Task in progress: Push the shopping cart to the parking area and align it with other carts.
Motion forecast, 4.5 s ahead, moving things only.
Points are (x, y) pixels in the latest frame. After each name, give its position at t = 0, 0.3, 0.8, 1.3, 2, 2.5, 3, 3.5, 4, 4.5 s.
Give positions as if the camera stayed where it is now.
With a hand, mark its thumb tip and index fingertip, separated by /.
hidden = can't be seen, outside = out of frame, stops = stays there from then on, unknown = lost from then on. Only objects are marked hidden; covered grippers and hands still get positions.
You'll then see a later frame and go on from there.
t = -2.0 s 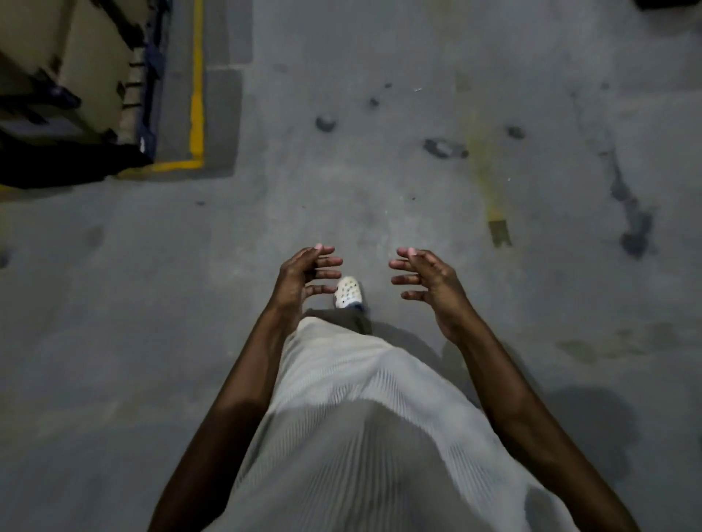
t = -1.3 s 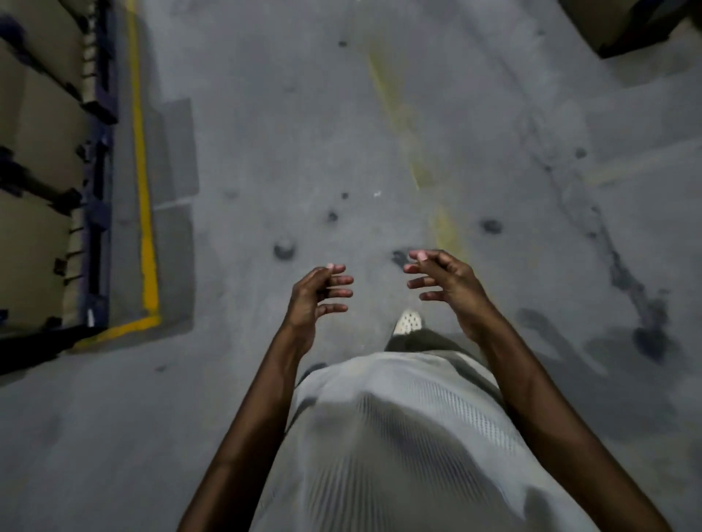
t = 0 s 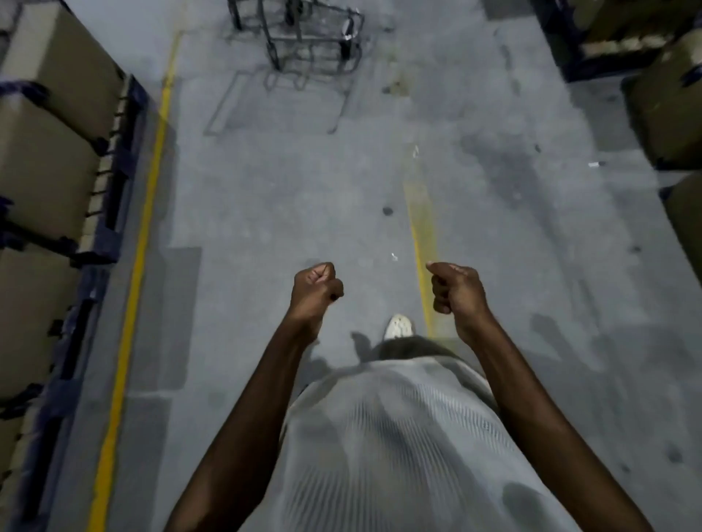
metal shopping cart with two red front corners: (316, 27) (316, 27) (316, 27) (316, 27) (316, 27) (316, 27) (316, 27) outside outside outside
left hand: (343, 296)/(320, 284) (333, 176)/(311, 178) (281, 4)/(260, 9) outside outside outside outside outside outside outside
right hand: (427, 270)/(451, 281) (389, 126)/(412, 124) outside outside outside outside outside outside outside outside

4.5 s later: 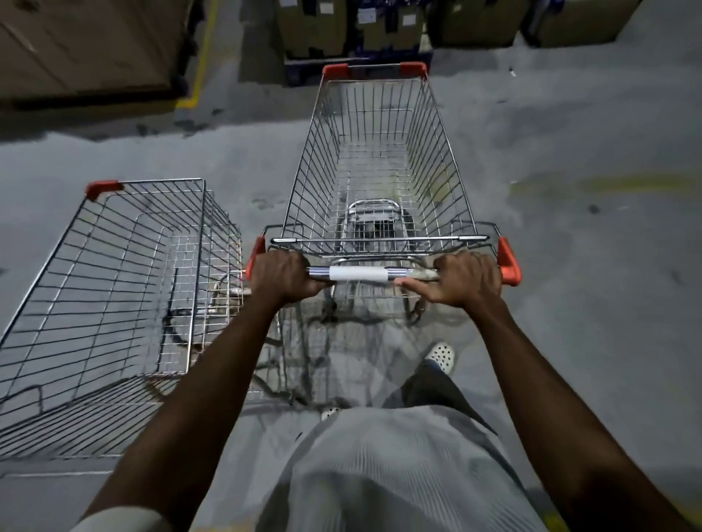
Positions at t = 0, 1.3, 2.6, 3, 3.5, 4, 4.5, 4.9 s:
metal shopping cart with two red front corners: (375, 181) (455, 73) (550, 13) outside outside outside outside outside
left hand: (337, 280)/(294, 280) (432, 56)/(392, 65) outside outside outside outside outside outside
right hand: (400, 281)/(444, 283) (470, 64)/(505, 79) outside outside outside outside outside outside

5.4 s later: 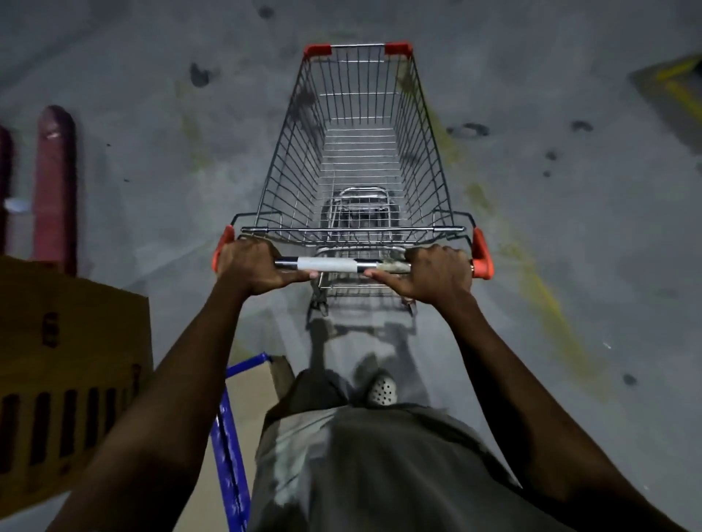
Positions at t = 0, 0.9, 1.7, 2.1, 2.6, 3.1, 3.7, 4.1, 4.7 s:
metal shopping cart with two red front corners: (359, 165) outside outside outside outside outside outside outside outside
left hand: (315, 270)/(276, 268) (228, 43)/(208, 54) outside outside outside outside outside outside outside
right hand: (371, 272)/(420, 275) (263, 44)/(302, 63) outside outside outside outside outside outside outside

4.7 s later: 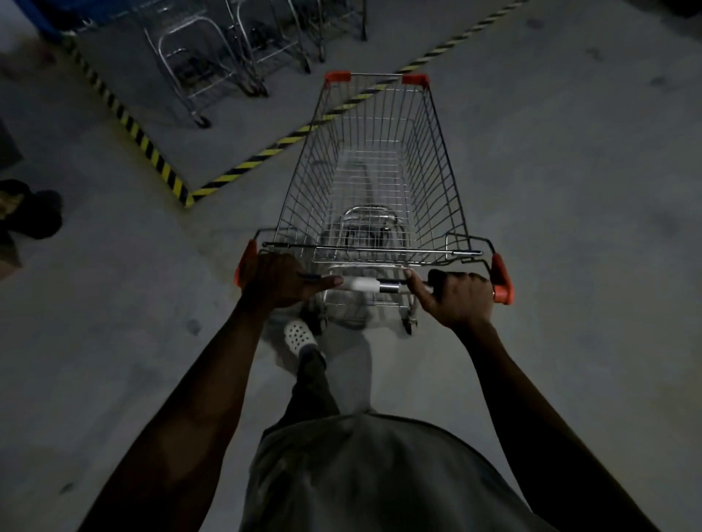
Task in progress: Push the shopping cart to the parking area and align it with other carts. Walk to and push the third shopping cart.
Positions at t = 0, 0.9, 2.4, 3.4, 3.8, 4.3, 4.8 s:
metal shopping cart with two red front corners: (371, 184) outside outside outside outside outside outside
left hand: (338, 279)/(288, 294) (358, 38)/(329, 56) outside outside outside outside outside
right hand: (413, 272)/(440, 291) (412, 47)/(424, 73) outside outside outside outside outside

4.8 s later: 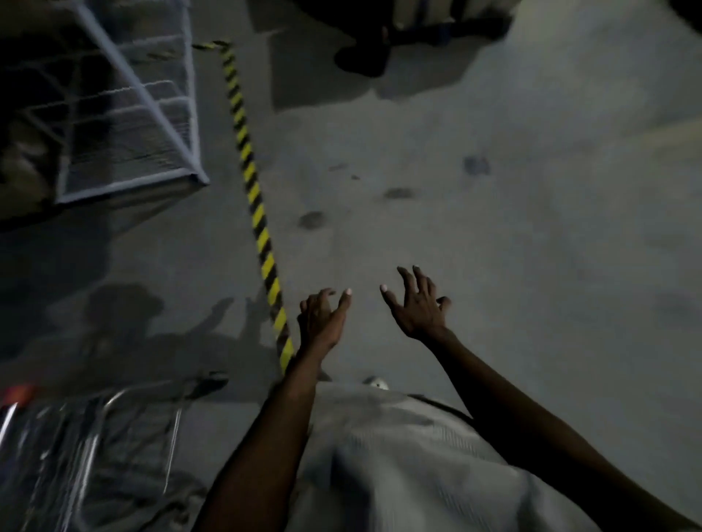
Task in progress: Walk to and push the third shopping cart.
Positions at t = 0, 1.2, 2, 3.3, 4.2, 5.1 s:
left hand: (348, 293)/(336, 297) outside outside outside outside outside
right hand: (384, 287)/(401, 270) outside outside outside outside outside

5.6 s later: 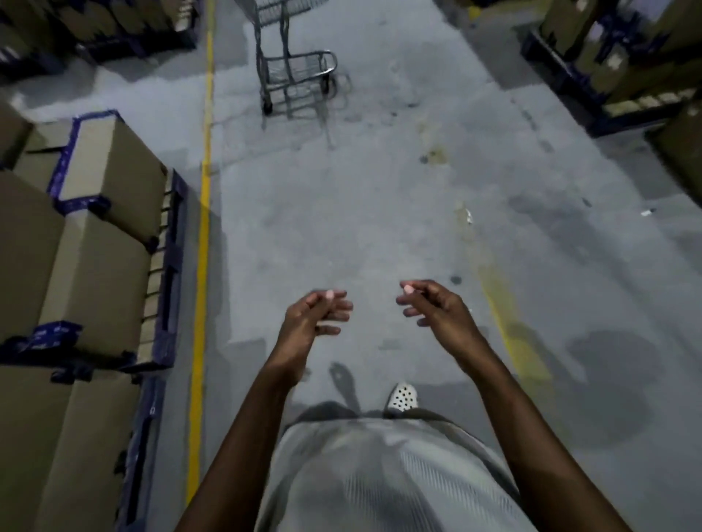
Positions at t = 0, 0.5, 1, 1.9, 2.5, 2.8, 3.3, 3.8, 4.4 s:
metal shopping cart with one red front corner: (291, 38) (291, 38) (291, 38) (291, 38) (291, 38) (291, 38) outside outside outside
left hand: (330, 296)/(344, 296) (313, 182)/(323, 186) (302, 16)/(308, 25) outside outside outside outside outside outside
right hand: (405, 289)/(400, 287) (361, 169)/(357, 170) (326, 30)/(323, 36) outside outside outside outside outside outside

